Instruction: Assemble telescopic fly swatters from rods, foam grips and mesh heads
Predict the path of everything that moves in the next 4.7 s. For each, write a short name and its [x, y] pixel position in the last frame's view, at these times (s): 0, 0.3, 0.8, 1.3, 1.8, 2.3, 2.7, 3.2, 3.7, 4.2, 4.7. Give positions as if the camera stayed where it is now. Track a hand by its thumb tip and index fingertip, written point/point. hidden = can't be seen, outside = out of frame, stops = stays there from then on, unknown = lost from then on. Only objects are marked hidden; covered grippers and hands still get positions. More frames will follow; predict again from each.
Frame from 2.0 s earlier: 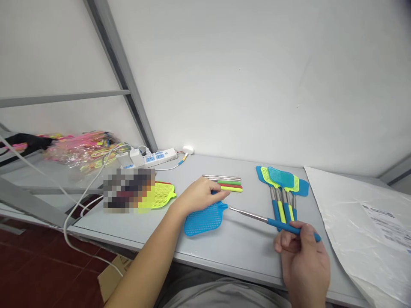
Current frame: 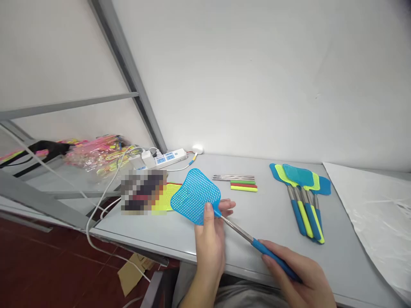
blue telescopic fly swatter: [231, 225] [229, 222] [264, 237] [236, 227] [233, 227] [199, 221] [204, 211] [231, 202] [218, 188] [227, 186] [230, 187]
left hand: [207, 204]/[223, 204] [209, 206]/[227, 209] [262, 230]/[273, 230] [202, 209]/[210, 209] [219, 218]/[232, 224] [120, 198]/[130, 205] [203, 205]/[215, 207] [183, 186]/[193, 188] [219, 180]/[235, 189] [246, 187]/[259, 195] [216, 178]/[233, 178]
right hand: [265, 260]/[258, 247] [267, 257]/[261, 247] [278, 250]/[269, 241] [282, 251]/[277, 253] [286, 249]/[279, 247] [327, 254]/[323, 245] [310, 239]/[305, 233] [363, 247]/[356, 239] [341, 239]/[336, 231] [333, 236]/[329, 232] [328, 236]/[323, 230]

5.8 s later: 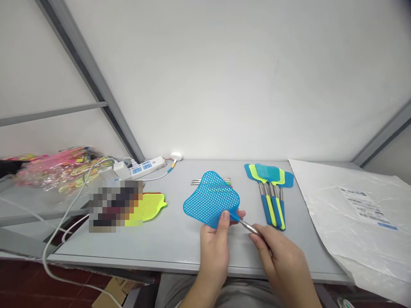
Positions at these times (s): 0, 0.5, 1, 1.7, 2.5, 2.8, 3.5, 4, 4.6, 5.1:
blue telescopic fly swatter: [239, 220] [214, 214] [212, 211] [283, 188] [276, 187] [274, 188] [263, 187] stops
neon yellow foam grip: [221, 190] [221, 190] [221, 190] [221, 190] [221, 190] [221, 190] [221, 190] [220, 199] [203, 215] [205, 215]
telescopic metal rod: [211, 178] [211, 178] [211, 178] [211, 178] [211, 178] [211, 178] [205, 181] [205, 175] [226, 166] [211, 178]
left hand: [225, 212]/[233, 211] [191, 201]/[197, 199] [195, 197]/[200, 193] [247, 231]/[250, 216] unknown
right hand: [256, 239]/[254, 229] [258, 244]/[264, 261] [252, 244]/[246, 230] [288, 202]/[291, 197] [271, 207]/[268, 206] [266, 210]/[263, 209] [206, 178]/[207, 180] [210, 177]/[209, 177] [220, 152]/[222, 151] [204, 168]/[203, 169]

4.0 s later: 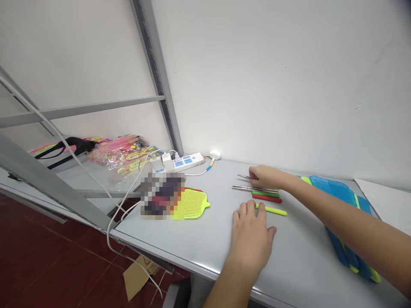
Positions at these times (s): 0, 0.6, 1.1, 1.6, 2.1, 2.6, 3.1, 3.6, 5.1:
neon yellow foam grip: [272, 210] [262, 226] [260, 226] [268, 233] [269, 234] [271, 240] [282, 249] [270, 249] [262, 262]
telescopic metal rod: [249, 178] [336, 178] [322, 193] [323, 201] [310, 210] [324, 245] hidden hidden [297, 251]
neon yellow mesh swatter head: [189, 204] [189, 204] [189, 204] [189, 204] [189, 204] [189, 204] [189, 204] [189, 204] [278, 207]
left hand: [274, 226]/[267, 206] [272, 223]/[272, 222] [266, 225]/[269, 225] [277, 230]/[269, 214] [280, 230]/[280, 233] [284, 235]/[282, 231] [248, 234]/[245, 201] [271, 248]/[282, 233] [285, 262]/[279, 239]
right hand: [255, 181]/[254, 181] [317, 158]/[321, 157] [292, 175]/[294, 176] [284, 184]/[284, 188] [273, 195]/[270, 201] [289, 182]/[283, 211] [277, 197]/[275, 225] [263, 206]/[264, 230] [300, 222]/[290, 222]

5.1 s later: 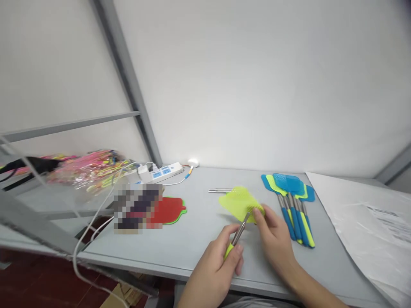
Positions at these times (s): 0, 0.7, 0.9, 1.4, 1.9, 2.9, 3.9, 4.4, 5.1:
neon yellow foam grip: [229, 252] [241, 250] [242, 251] [244, 253] [246, 256] hidden hidden hidden hidden
telescopic metal rod: [240, 230] [260, 231] [263, 231] [263, 233] [269, 238] [271, 234] [256, 236] [278, 245] [281, 249]
neon yellow mesh swatter head: [241, 204] [301, 205] [302, 207] [300, 205] [309, 209] [311, 210] [349, 209] [313, 215] [319, 223]
left hand: [241, 245]/[242, 230] [258, 244]/[259, 228] [261, 244]/[262, 227] [263, 246]/[265, 229] [266, 249]/[269, 232] [268, 247]/[269, 234] [255, 243]/[257, 248] [277, 252]/[282, 258] [281, 255]/[286, 247]
right hand: [255, 212]/[249, 214] [291, 217]/[291, 228] [290, 219]/[291, 235] [290, 221]/[296, 244] [289, 219]/[276, 222] [290, 218]/[273, 224] [302, 222]/[297, 226] [296, 224]/[274, 220] [292, 237]/[274, 228]

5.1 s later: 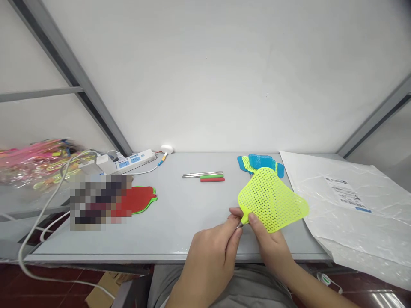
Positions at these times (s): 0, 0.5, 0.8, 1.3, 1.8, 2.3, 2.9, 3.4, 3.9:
neon yellow foam grip: hidden [196, 266] [193, 267] hidden hidden hidden [166, 231] [160, 225] [155, 220]
telescopic metal rod: [239, 226] [247, 220] [242, 220] [251, 224] [254, 219] [252, 207] [279, 207] [279, 195] [294, 196]
neon yellow mesh swatter head: [272, 199] [277, 191] [271, 191] [286, 184] [309, 180] [351, 172] [392, 182] hidden hidden
left hand: [238, 232]/[245, 223] [244, 225]/[248, 220] [242, 226]/[245, 218] [242, 229]/[243, 252] [231, 235]/[230, 248] [193, 230]/[190, 245] [216, 222]/[210, 233] [165, 214]/[161, 219] [195, 213]/[195, 214]
right hand: [249, 214]/[235, 208] [250, 213]/[240, 208] [247, 215]/[242, 211] [260, 210]/[257, 207] [250, 217]/[245, 223] [284, 194]/[278, 198] [251, 208]/[245, 214] [319, 182]/[311, 188] [280, 192]/[272, 197]

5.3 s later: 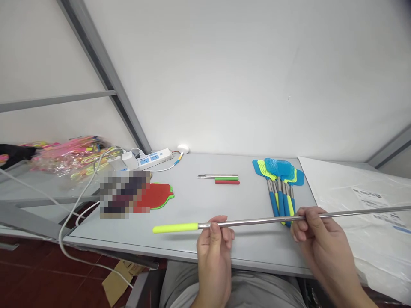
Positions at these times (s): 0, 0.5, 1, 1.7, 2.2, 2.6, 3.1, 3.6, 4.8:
neon yellow foam grip: [175, 228] [195, 228] [205, 229] [191, 220] [165, 217] [159, 217] [198, 216] [180, 213] [226, 223]
telescopic metal rod: [302, 217] [315, 225] [324, 222] [298, 217] [268, 207] [261, 209] [271, 211] [242, 203] [261, 215]
neon yellow mesh swatter head: hidden hidden hidden outside [408, 194] [394, 202] [369, 208] [321, 190] [312, 205]
left hand: [210, 222]/[220, 219] [234, 226]/[240, 217] [185, 210]/[196, 214] [175, 200]/[177, 203] [148, 199]/[150, 204] [139, 202]/[145, 206] [189, 203]/[192, 201] [168, 205]/[161, 201] [225, 221]/[225, 222]
right hand: [307, 210]/[303, 214] [275, 225]/[271, 223] [279, 222]/[275, 222] [275, 216]/[269, 215] [320, 198]/[307, 199] [333, 195]/[320, 203] [299, 204]/[282, 203] [328, 193]/[303, 193] [289, 208]/[283, 209]

